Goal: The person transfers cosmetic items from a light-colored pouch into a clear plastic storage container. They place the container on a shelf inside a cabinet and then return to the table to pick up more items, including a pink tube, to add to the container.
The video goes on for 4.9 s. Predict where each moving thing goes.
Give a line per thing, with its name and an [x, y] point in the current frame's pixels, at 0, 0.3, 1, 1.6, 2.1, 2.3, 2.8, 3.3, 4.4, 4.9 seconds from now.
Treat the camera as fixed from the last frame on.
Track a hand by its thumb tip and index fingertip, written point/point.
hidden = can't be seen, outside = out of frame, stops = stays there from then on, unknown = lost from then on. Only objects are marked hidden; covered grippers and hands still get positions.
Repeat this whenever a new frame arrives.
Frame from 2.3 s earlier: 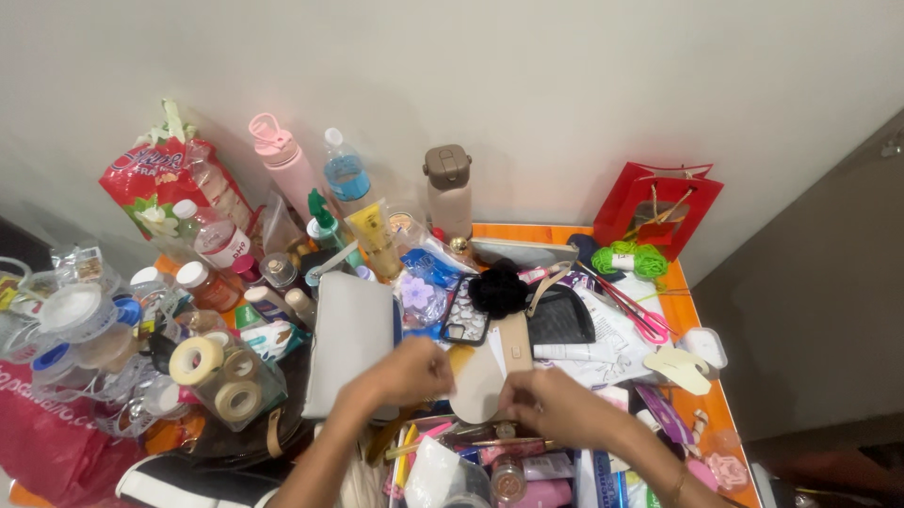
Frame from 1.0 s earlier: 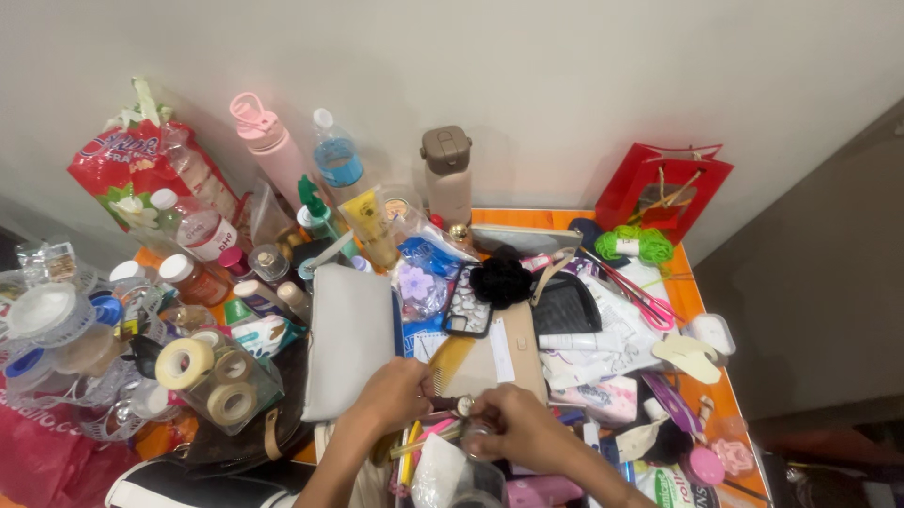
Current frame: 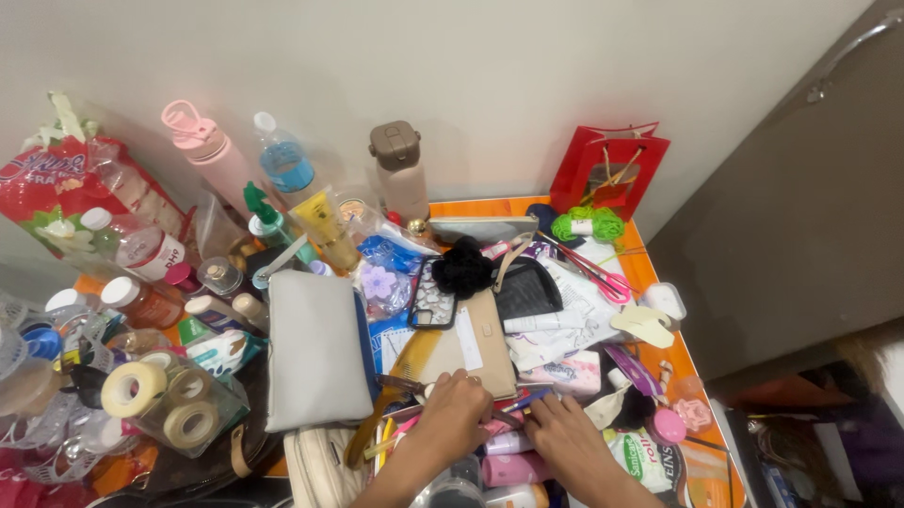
lilac cosmetic tube: [506, 443] [513, 430] [483, 378] [507, 360] [662, 355] [797, 355] outside hidden outside outside
pink cosmetic stick: [516, 468] [516, 468] [514, 468] [534, 418] [712, 412] [809, 417] outside hidden outside outside
left hand: [491, 433]/[482, 424] [516, 440]/[498, 424] [492, 389]/[486, 374] [512, 369]/[514, 351] [632, 336]/[635, 354] [745, 338]/[748, 337] outside unknown
right hand: [541, 440]/[535, 432] [530, 439]/[525, 422] [522, 487]/[512, 446] [556, 404]/[544, 394] [736, 381]/[679, 381] [839, 386]/[767, 383] outside unknown

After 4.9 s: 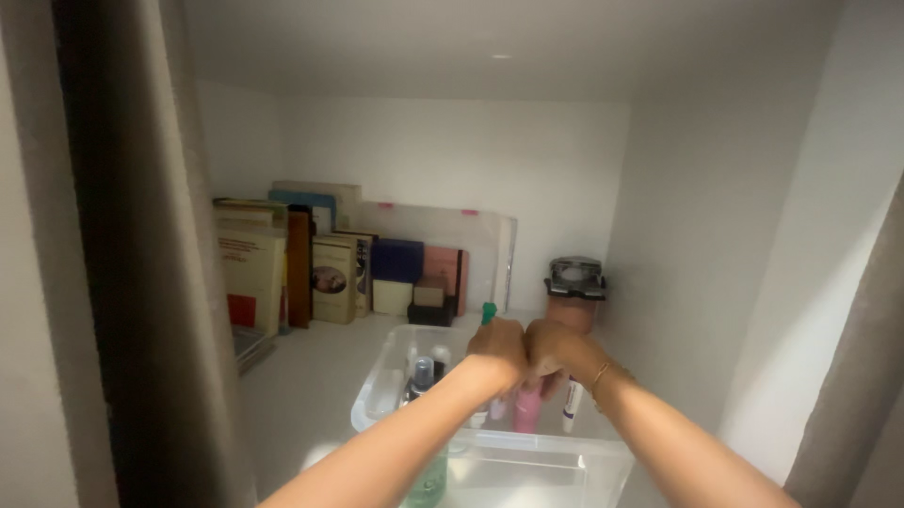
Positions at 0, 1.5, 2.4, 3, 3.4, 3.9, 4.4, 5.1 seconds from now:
lilac cosmetic tube: [499, 404] [495, 405] [492, 404] [473, 378] stops
pink cosmetic stick: [527, 405] [519, 399] [520, 396] [505, 378] stops
left hand: [523, 382]/[513, 357] [518, 371]/[506, 348] [527, 368]/[512, 337] [522, 305]/[511, 296] [458, 261]/[446, 246] [446, 307]/[436, 287] [414, 314]/[428, 286] [410, 304]/[413, 293]
right hand: [528, 375]/[534, 353] [528, 377]/[534, 362] [535, 371]/[550, 362] [533, 314]/[548, 309] [468, 305]/[484, 294] [457, 319]/[468, 297] [519, 331]/[504, 289] [536, 293]/[516, 280]

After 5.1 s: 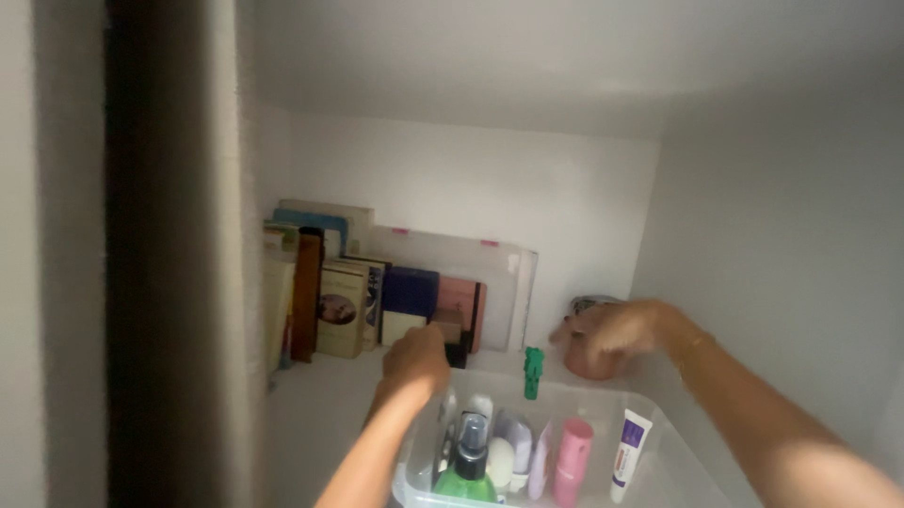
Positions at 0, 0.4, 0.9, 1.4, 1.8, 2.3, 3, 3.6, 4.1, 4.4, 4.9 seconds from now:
black box with small tan box on top: [451, 343] [451, 343] [451, 343] [451, 343] [451, 343] [451, 343] [451, 343] [466, 328] [463, 327] [460, 322] [459, 331]
left hand: [431, 363]/[433, 349] [473, 337]/[461, 332] [514, 239]/[514, 243] [461, 233]/[464, 234] [435, 248]/[439, 253] [398, 261]/[404, 267] [396, 271]/[401, 276] [398, 278]/[400, 286] stops
right hand: [583, 363]/[555, 342] [595, 299]/[580, 291] [644, 270]/[630, 229] [567, 235]/[539, 197] [498, 231]/[494, 228] [440, 266]/[447, 250] [433, 297]/[452, 286] [467, 321]/[480, 321] [476, 332]/[480, 320] [476, 332]/[479, 324] [478, 346]/[480, 345]

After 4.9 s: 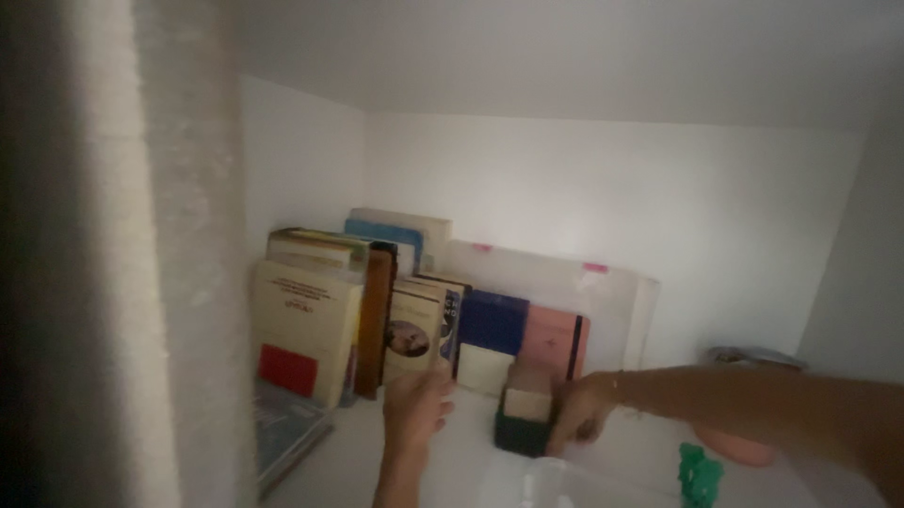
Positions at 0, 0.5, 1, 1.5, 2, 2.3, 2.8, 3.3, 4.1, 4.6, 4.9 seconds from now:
pink notebook with black band: [554, 346] [554, 346] [554, 346] [554, 346] [554, 346] [554, 346] [554, 346] [550, 351] [468, 356] [411, 346] [362, 320]
black box with small tan box on top: [525, 415] [473, 388] [460, 386] [448, 386] [455, 384] [459, 382] [472, 375] stops
left hand: [443, 371]/[446, 378] [434, 368]/[442, 368] [428, 372]/[437, 374] [419, 378]/[424, 382] [412, 376]/[422, 397] [413, 379]/[424, 391] [406, 379]/[422, 393] [415, 371]/[432, 380] [358, 372]/[355, 377] [354, 432]/[330, 421] [322, 463]/[309, 444]
right hand: [555, 455]/[557, 448] [488, 423]/[493, 400] [472, 419]/[472, 411] [518, 342]/[527, 328] [471, 419]/[495, 407] [483, 416]/[491, 398] [515, 344]/[524, 306] [560, 341]/[576, 308] [485, 325]/[487, 305] [426, 308]/[432, 292] [393, 282]/[385, 260]

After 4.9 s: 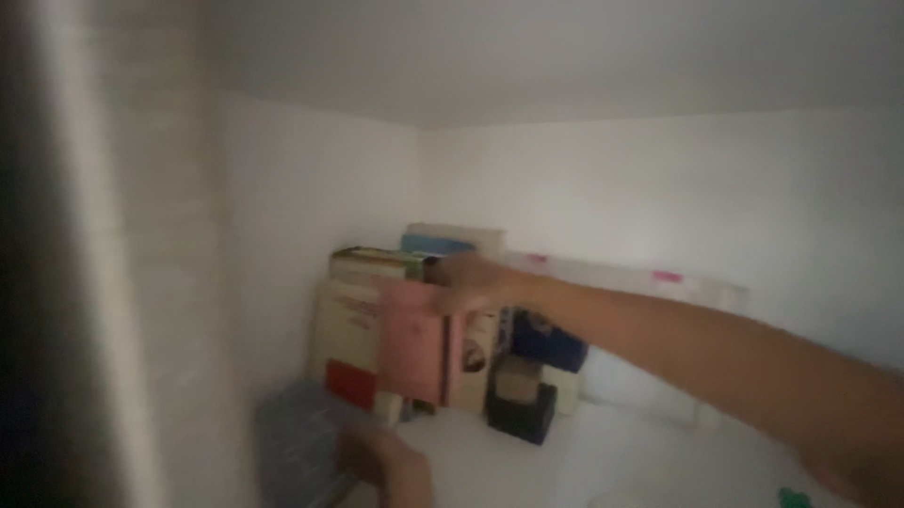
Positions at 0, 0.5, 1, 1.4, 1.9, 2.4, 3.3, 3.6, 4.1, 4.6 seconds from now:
pink notebook with black band: [420, 341] [414, 316] [394, 342] [391, 338] [386, 336] [383, 331] [376, 335] [432, 343] [500, 367] [485, 358]
left hand: [384, 479]/[373, 459] [433, 494]/[426, 473] [416, 459]/[404, 452] [426, 458]/[408, 440] [420, 454]/[404, 435] [439, 432]/[416, 431] [422, 436]/[394, 435] [426, 438]/[399, 434] [423, 439]/[399, 435] [367, 419]/[386, 414]
right hand: [441, 307]/[437, 283] [405, 298]/[431, 313] [401, 331]/[414, 326] [401, 324]/[420, 325] [401, 343]/[373, 291] [410, 349]/[376, 305] [385, 318]/[385, 300] [452, 308]/[453, 281] [481, 326]/[498, 327] [481, 334]/[493, 334]

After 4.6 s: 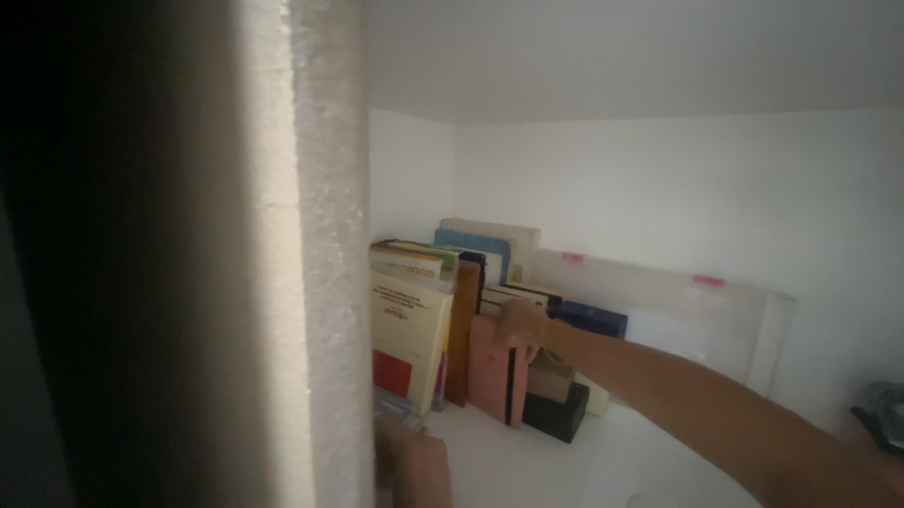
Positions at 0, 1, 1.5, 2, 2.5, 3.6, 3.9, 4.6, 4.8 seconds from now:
pink notebook with black band: [497, 370] [486, 383] [492, 398] [485, 408] [485, 408] [485, 408] [485, 408] hidden hidden
left hand: [369, 436]/[389, 429] [376, 422]/[391, 427] [394, 420]/[405, 427] [434, 353]/[430, 344] [464, 439]/[484, 374] unknown
right hand: [492, 343]/[504, 342] [498, 353]/[495, 334] [483, 388]/[490, 351] [501, 359]/[487, 312] [495, 371]/[477, 315] unknown

